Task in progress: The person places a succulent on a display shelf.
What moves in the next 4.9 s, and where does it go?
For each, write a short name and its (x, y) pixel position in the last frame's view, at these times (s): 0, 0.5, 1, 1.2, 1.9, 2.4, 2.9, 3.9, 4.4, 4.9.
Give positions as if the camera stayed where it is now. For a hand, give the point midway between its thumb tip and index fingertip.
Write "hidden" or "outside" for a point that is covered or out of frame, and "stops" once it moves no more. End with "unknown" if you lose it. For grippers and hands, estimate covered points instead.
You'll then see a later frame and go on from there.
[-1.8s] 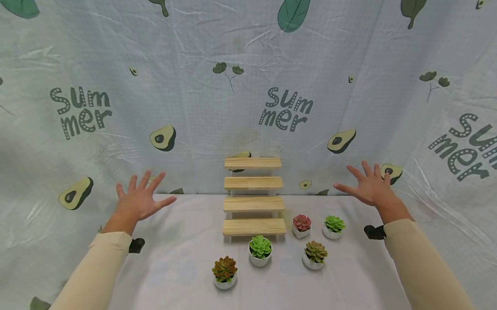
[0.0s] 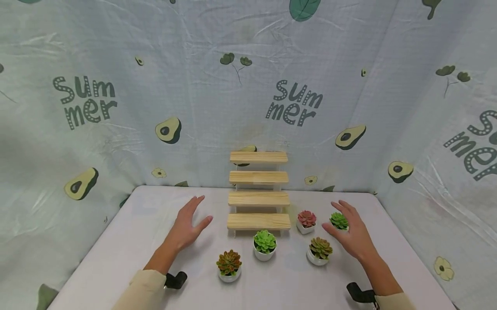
olive-green succulent in round white pot: (319, 251) (319, 251) (319, 251) (319, 251) (320, 251) (320, 252) (318, 249) (302, 222) (291, 206) (281, 192)
left hand: (205, 207) (211, 210) (219, 216) (223, 217) (228, 218) stops
right hand: (324, 213) (327, 226) (324, 238) (319, 243) (316, 246) (314, 250) (311, 248) (298, 223) (287, 207) (277, 193)

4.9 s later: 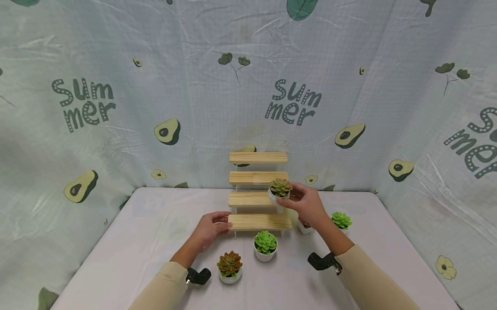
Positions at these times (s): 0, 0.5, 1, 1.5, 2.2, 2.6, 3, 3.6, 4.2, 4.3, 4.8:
olive-green succulent in round white pot: (280, 190) (270, 179) (262, 166) (253, 155) (244, 148) stops
right hand: (276, 192) (265, 180) (258, 169) (250, 157) (240, 150) (238, 150) (239, 151) (251, 151) (276, 166) (279, 169) (299, 185)

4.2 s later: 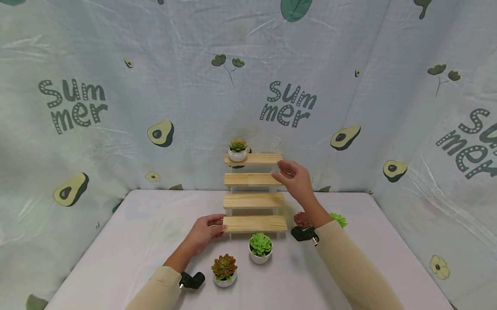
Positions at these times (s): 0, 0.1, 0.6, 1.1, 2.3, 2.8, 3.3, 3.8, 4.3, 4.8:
small bright green succulent in shallow white pot: (338, 221) (338, 221) (338, 221) (338, 221) (335, 224) (335, 225) (334, 224) (331, 214) (321, 202) (315, 188)
right hand: (272, 168) (276, 171) (296, 187) (316, 204) (333, 225) (332, 227) (331, 226) (327, 215) (317, 203) (313, 190)

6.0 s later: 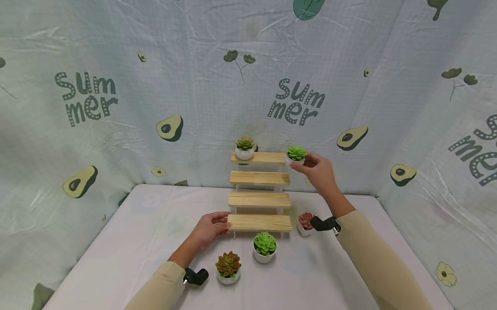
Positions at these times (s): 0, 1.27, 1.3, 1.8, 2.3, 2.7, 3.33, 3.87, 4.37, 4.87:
small bright green succulent in shallow white pot: (295, 156) (279, 147) stops
right hand: (290, 159) (276, 149) (276, 149) (275, 150) (279, 151) (288, 160) (300, 185) (305, 210) (305, 220) (303, 220)

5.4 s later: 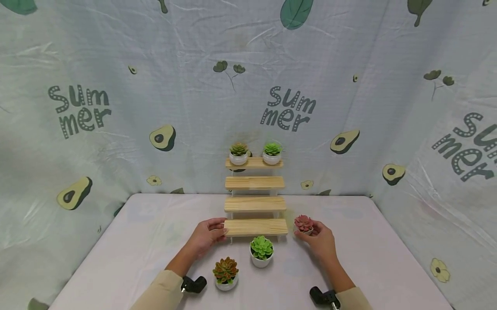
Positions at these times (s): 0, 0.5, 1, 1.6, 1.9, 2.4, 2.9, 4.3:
pink succulent in angular white pot: (304, 226) (303, 226) (304, 226) (303, 220) (303, 213) (296, 202) (284, 193) (252, 175)
right hand: (299, 227) (300, 228) (299, 228) (298, 221) (298, 214) (293, 204) (282, 196) (249, 177)

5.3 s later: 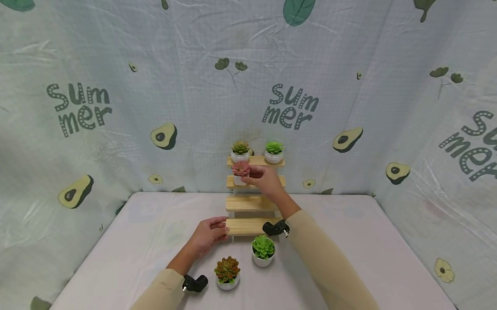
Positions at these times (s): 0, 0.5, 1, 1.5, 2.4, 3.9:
right hand: (239, 173) (238, 173) (243, 174) (253, 188) (264, 224) (260, 247)

